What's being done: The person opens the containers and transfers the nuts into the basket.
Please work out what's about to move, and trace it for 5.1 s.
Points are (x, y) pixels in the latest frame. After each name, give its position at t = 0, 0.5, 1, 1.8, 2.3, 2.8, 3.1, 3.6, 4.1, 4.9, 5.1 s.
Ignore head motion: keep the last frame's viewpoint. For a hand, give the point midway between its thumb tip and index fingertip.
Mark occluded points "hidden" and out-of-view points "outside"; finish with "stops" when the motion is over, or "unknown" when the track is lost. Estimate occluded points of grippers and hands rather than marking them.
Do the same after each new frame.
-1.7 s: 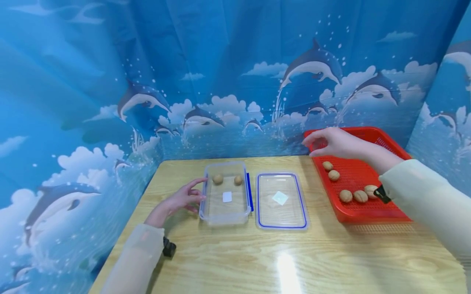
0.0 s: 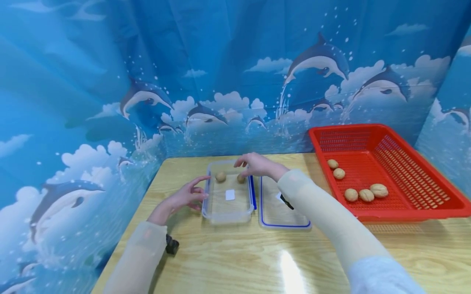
small round walnut: (241, 178) (241, 178) (240, 179) (231, 187) (231, 188) (231, 181) (236, 167) (261, 144) (305, 131) (352, 145) (352, 148)
right hand: (236, 172) (235, 177) (235, 178) (231, 186) (231, 189) (230, 182) (235, 169) (259, 147) (303, 134) (349, 147) (351, 150)

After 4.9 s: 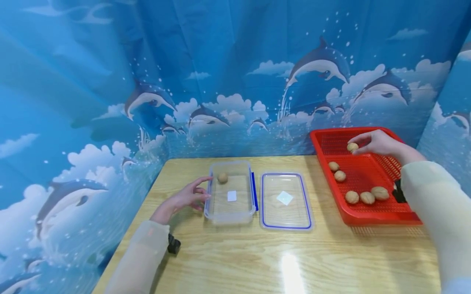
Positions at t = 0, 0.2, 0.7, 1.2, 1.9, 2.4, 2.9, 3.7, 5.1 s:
small round walnut: (352, 147) (353, 150) (351, 165) (351, 174) stops
right hand: (350, 149) (351, 153) (349, 167) (349, 175) (340, 158) (322, 137) (286, 141) (251, 156) (225, 173)

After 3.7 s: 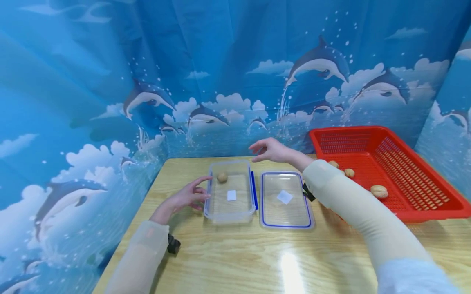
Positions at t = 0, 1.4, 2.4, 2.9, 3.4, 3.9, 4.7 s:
large pale walnut: (222, 177) (222, 177) (221, 187) (221, 186) (231, 172) (251, 156) (304, 142)
right hand: (250, 155) (224, 173) (219, 189) (220, 187) (227, 173) (248, 159) (301, 144)

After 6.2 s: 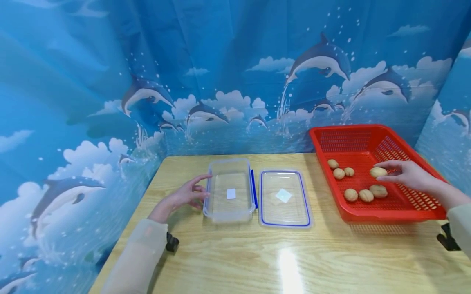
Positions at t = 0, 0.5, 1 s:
large pale walnut: (378, 172) (368, 180) (364, 185)
right hand: (376, 173) (366, 181) (364, 184)

